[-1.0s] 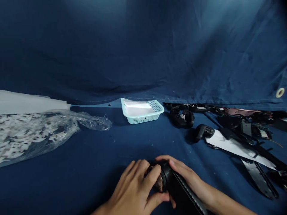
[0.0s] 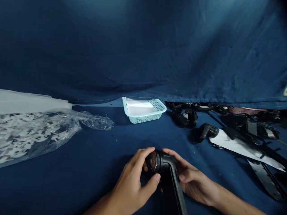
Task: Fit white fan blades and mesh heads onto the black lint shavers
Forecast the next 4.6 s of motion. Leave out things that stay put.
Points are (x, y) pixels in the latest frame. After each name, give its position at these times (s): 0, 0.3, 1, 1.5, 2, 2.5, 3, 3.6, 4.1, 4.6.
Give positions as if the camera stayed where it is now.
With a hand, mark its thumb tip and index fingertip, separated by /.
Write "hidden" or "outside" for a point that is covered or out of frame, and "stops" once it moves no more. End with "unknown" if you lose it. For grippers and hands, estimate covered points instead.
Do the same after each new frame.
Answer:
round metal mesh head: (153, 162) (157, 167) (157, 163) (157, 166) stops
left hand: (155, 176)/(155, 150) (157, 183)/(157, 156) (155, 177)/(159, 151) (156, 179)/(161, 154) (156, 181)/(161, 155) stops
right hand: (183, 184)/(164, 153) (187, 186)/(166, 153) (185, 183)/(165, 153) (187, 187)/(167, 154) (185, 183)/(166, 153) (187, 187)/(166, 155) (188, 188)/(166, 155) (190, 191)/(167, 155) (189, 189)/(167, 154) (189, 187)/(167, 155)

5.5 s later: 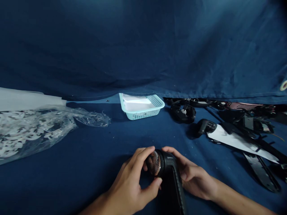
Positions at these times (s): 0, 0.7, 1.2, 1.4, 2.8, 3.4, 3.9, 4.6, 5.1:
black lint shaver body: (172, 184) (172, 184) (172, 184) (172, 185) (172, 164) (181, 192) (176, 189) (169, 185) outside
round metal mesh head: (154, 163) (154, 164) (154, 163) (154, 163) (141, 156) (150, 185) (144, 181) (136, 176) (94, 185)
left hand: (153, 178)/(154, 150) (153, 179)/(154, 150) (153, 178)/(154, 150) (154, 178)/(154, 150) (149, 162)/(148, 149) (161, 207)/(154, 165) unknown
right hand: (187, 184)/(165, 151) (188, 184)/(165, 151) (185, 179)/(165, 151) (184, 178)/(165, 151) (180, 175)/(163, 150) (182, 188)/(170, 180) unknown

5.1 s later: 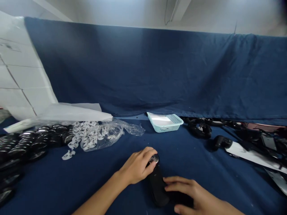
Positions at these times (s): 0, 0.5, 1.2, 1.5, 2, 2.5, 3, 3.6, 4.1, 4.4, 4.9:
black lint shaver body: (157, 183) (149, 171) (157, 154) (157, 154) (156, 158) (156, 155) (156, 155) (156, 157) stops
round metal mesh head: (154, 158) (154, 153) (158, 139) (156, 139) (152, 143) (151, 139) (156, 139) (155, 143) (156, 144) stops
left hand: (154, 162)/(158, 153) (153, 197)/(150, 151) (160, 160)/(152, 137) (160, 163)/(149, 136) (160, 159)/(154, 141) (152, 158)/(156, 144) (150, 148)/(156, 141) (151, 148)/(159, 146) stops
right hand: (177, 211)/(164, 187) (163, 202)/(158, 162) (160, 170)/(160, 146) (161, 171)/(160, 147) (161, 176)/(161, 148) (162, 171)/(159, 151) (161, 171)/(160, 148) (161, 174)/(162, 148) stops

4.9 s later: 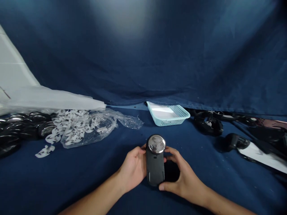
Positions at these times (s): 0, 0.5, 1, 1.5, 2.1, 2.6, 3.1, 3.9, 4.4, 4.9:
black lint shaver body: (155, 164) (156, 164) (155, 164) (155, 163) (155, 161) (155, 157) (154, 155) (154, 157) (155, 157) (151, 163)
round metal mesh head: (157, 144) (157, 145) (156, 145) (155, 142) (153, 141) (152, 135) (150, 133) (150, 135) (150, 136) (151, 139)
left hand: (148, 151)/(161, 149) (148, 151)/(160, 149) (148, 151)/(160, 147) (149, 153)/(156, 142) (146, 156)/(153, 143) (148, 160)/(155, 144) (148, 164)/(157, 143) (150, 178)/(161, 147) (149, 180)/(162, 149) (150, 156)/(156, 148)
right hand: (160, 188)/(164, 151) (160, 189)/(164, 152) (160, 189)/(163, 153) (159, 187)/(162, 151) (161, 184)/(161, 154) (163, 179)/(162, 156) (164, 174)/(164, 163) (165, 177)/(168, 171) (164, 178)/(168, 171) (171, 119)/(171, 119)

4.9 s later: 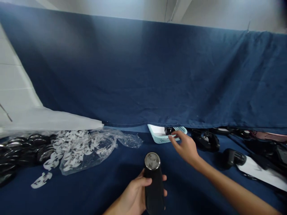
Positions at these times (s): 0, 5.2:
left hand: (152, 181)/(158, 170) outside

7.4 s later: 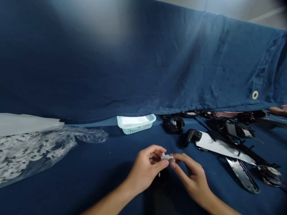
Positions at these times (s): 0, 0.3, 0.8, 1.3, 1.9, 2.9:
white plastic fan blade: (168, 158) (170, 161) (173, 163) (176, 167) (178, 169) (179, 172)
left hand: (169, 163)/(167, 154) (167, 161)/(174, 159) (164, 168)/(174, 165) (168, 173)/(177, 167) (179, 177)/(178, 171) (177, 181)/(180, 176)
right hand: (172, 165)/(170, 159) (176, 169)/(172, 159) (179, 172)/(176, 168) (180, 173)/(179, 176) (182, 173)/(181, 177) (182, 177)/(183, 178)

